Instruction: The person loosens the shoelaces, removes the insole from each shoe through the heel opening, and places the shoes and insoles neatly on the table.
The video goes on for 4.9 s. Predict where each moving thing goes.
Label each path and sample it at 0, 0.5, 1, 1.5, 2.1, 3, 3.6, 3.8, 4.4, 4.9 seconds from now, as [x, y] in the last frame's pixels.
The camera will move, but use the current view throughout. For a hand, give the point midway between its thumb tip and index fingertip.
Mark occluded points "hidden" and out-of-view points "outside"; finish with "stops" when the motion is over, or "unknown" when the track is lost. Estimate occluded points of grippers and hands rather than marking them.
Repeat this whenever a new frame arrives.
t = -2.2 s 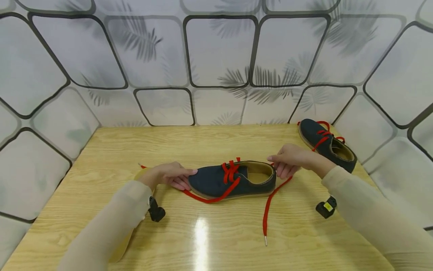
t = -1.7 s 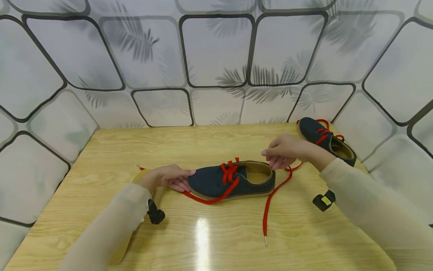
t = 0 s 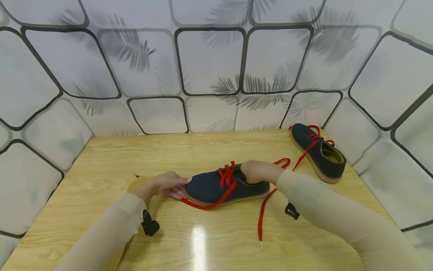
tan insole: hidden [255, 181] [254, 180] [252, 177] [253, 174] [268, 169] [275, 168] [279, 168] [286, 175] [287, 183]
right hand: [249, 179] [250, 178] [250, 175] [249, 174] [259, 169] [283, 162] [293, 161] [297, 161] [309, 172] [317, 186]

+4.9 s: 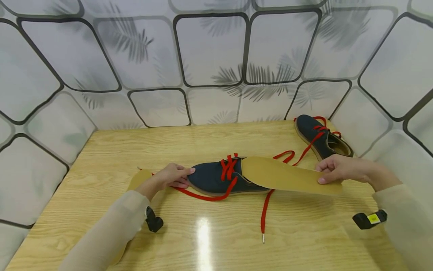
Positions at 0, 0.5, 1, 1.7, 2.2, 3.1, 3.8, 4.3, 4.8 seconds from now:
navy shoe with red laces: [230, 177] [231, 175] [233, 174] [233, 172] stops
tan insole: [291, 177] [293, 173] [272, 177] [242, 174] [226, 173] [217, 174] [208, 181] [197, 193] [185, 201]
left hand: [193, 172] [193, 167] [195, 160] [197, 157] [197, 156] [211, 166] [205, 171] [195, 182] [185, 188]
right hand: [322, 181] [321, 183] [291, 195] [251, 197] [233, 194] [223, 196] [244, 176] [261, 151] [257, 156]

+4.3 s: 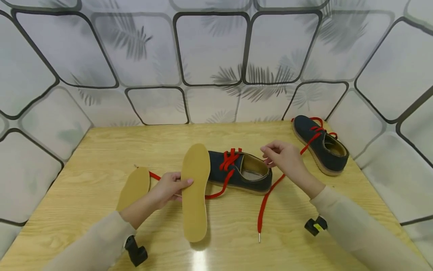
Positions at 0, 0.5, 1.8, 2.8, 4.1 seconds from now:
navy shoe with red laces: [233, 170] [233, 170] [251, 162] [290, 157] [299, 154]
tan insole: [195, 192] [183, 200] [163, 208] [164, 209] [156, 207]
left hand: [193, 181] [183, 187] [164, 198] [163, 199] [153, 190]
right hand: [260, 151] [256, 156] [274, 156] [314, 162] [324, 160]

